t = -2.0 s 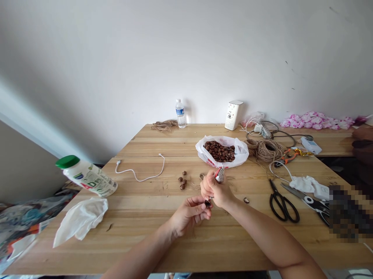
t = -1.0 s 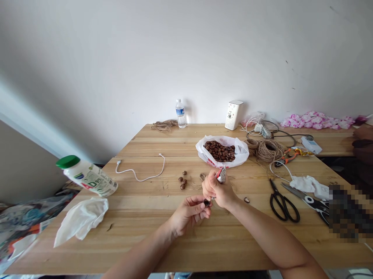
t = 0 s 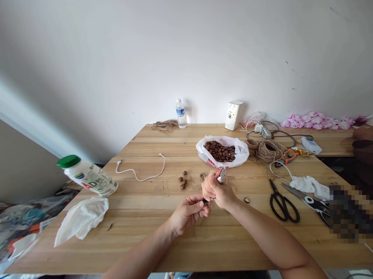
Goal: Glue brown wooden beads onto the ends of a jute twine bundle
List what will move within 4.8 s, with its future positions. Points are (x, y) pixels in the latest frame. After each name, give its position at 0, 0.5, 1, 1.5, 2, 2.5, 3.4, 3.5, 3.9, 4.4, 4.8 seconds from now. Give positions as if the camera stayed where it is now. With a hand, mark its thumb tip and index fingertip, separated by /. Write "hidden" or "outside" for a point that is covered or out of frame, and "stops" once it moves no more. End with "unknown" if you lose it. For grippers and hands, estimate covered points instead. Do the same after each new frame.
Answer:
silver-white glue tube: (220, 177) (218, 177) (218, 177) (218, 178) (218, 178) (220, 177) (221, 176) (222, 176) (274, 150) (250, 179) (256, 181)
brown hollow wooden bead: (206, 201) (206, 204) (206, 204) (207, 204) (207, 205) (208, 204) (207, 205) (207, 205) (203, 203) (203, 199) (199, 194)
left hand: (205, 203)/(209, 200) (205, 203)/(208, 202) (205, 203)/(208, 204) (205, 204)/(208, 204) (205, 205)/(208, 205) (206, 206)/(209, 206) (206, 208)/(209, 203) (206, 208)/(209, 202) (202, 206)/(204, 198) (201, 202)/(204, 195) (196, 197)/(199, 191)
right hand: (210, 177)/(212, 185) (208, 179)/(211, 186) (208, 180)/(211, 188) (207, 178)/(210, 187) (207, 178)/(210, 186) (208, 176)/(211, 185) (209, 177)/(211, 185) (210, 176)/(212, 185) (279, 144)/(267, 146) (253, 180)/(254, 177) (248, 202)/(243, 202)

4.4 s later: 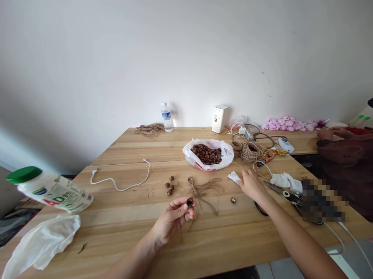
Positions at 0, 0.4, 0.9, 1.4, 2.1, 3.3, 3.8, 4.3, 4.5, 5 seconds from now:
brown hollow wooden bead: (190, 202) (185, 197) (158, 180) (159, 180) (170, 184) (171, 185) (171, 184) (172, 185) (172, 185) (161, 181)
knotted jute twine bundle: (198, 191) (198, 191) (198, 191) (190, 190) (192, 191) (194, 188) (193, 188) (193, 188) (193, 188) (190, 196)
left hand: (188, 206)/(191, 198) (182, 200)/(185, 194) (157, 182)/(158, 178) (159, 182)/(160, 180) (170, 186)/(170, 185) (171, 186)/(171, 185) (171, 186)/(171, 186) (171, 186)/(171, 186) (171, 186)/(171, 185) (161, 182)/(162, 181)
right hand: (238, 179)/(239, 177) (234, 201)/(230, 201) (186, 194)/(186, 195) (192, 202)/(189, 204) (196, 195)/(192, 199) (198, 214)/(193, 213) (191, 212)/(194, 215) (193, 212)/(188, 217) (194, 212)/(192, 215) (190, 189)/(189, 192)

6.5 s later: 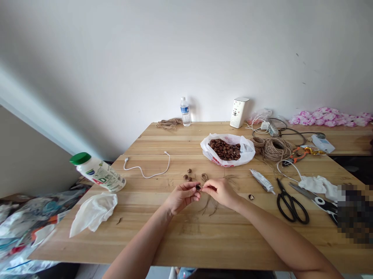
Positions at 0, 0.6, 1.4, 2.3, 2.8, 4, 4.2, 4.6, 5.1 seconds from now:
small brown bead cap: (251, 197) (251, 197) (251, 197) (251, 197) (251, 197) (244, 194) (243, 194) (244, 195) (246, 198)
knotted jute twine bundle: (208, 195) (208, 198) (208, 198) (210, 189) stops
right hand: (203, 189)/(204, 191) (202, 191)/(203, 192) (202, 191)/(203, 192) (212, 186)/(213, 185) (257, 202)/(246, 194) (248, 196)/(239, 192) (248, 196)/(241, 195) (248, 196)/(244, 197) (248, 197)/(244, 201)

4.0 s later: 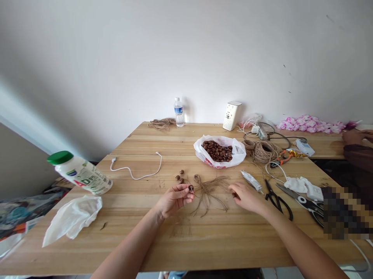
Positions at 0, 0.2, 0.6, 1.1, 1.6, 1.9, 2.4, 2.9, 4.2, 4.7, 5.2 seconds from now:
small brown bead cap: (235, 195) (234, 195) (235, 196) (236, 198) (210, 196) (195, 186) (191, 187) (191, 188) (191, 189) stops
knotted jute twine bundle: (204, 189) (204, 188) (204, 188) (204, 188) (203, 188) (204, 194) (203, 198) (204, 198) (202, 201) stops
right hand: (238, 196)/(230, 193) (238, 197)/(232, 195) (238, 197)/(235, 198) (239, 198)/(235, 202) (212, 197)/(209, 197) (196, 188)/(195, 187) (193, 187)/(192, 186) (195, 188)/(192, 187) (194, 189)/(191, 190) (198, 186)/(194, 185) (195, 190)/(194, 189)

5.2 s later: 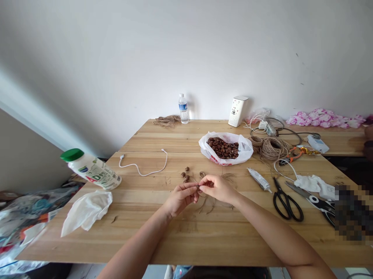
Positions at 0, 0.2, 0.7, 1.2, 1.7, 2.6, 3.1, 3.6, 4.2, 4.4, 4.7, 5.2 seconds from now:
knotted jute twine bundle: (207, 198) (207, 199) (208, 198) (209, 194) (209, 195) (208, 198) (209, 198) (209, 198) (209, 193) (209, 193) (210, 188) (211, 187)
left hand: (197, 189)/(202, 186) (197, 188)/(202, 187) (198, 188)/(201, 189) (197, 187)/(201, 189) (196, 186)/(200, 189) (199, 188)/(201, 191) (201, 189)/(202, 191) (200, 189)/(201, 192) (198, 189)/(198, 192) (199, 190)/(198, 195) (195, 189)/(193, 191) (184, 187)/(183, 189)
right hand: (201, 187)/(199, 187) (201, 187)/(200, 187) (200, 189)/(199, 188) (203, 177)/(201, 183) (204, 174)/(201, 183) (199, 188)/(199, 188) (199, 189)/(199, 189) (200, 190)/(199, 189) (204, 182)/(202, 183) (204, 181)/(202, 182) (209, 176)/(206, 176) (210, 176)/(207, 177)

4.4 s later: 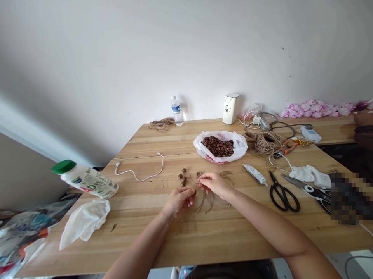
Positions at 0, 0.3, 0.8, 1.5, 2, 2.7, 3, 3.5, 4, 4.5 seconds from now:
knotted jute twine bundle: (206, 192) (207, 187) (207, 186) stops
left hand: (196, 190)/(196, 195) (192, 189)/(190, 191) (181, 188)/(181, 190) (177, 187)/(177, 195) (177, 177)/(176, 180) (173, 174)/(173, 177) (173, 174)/(173, 177) (175, 175)/(175, 178) stops
right hand: (200, 181)/(199, 182) (205, 175)/(202, 176) (206, 175)/(203, 176) (208, 172)/(205, 174) (226, 150)/(221, 148) (222, 146)/(224, 143) (221, 149)/(223, 145) (220, 150)/(222, 147) (222, 149)/(225, 145) (224, 144)/(225, 144)

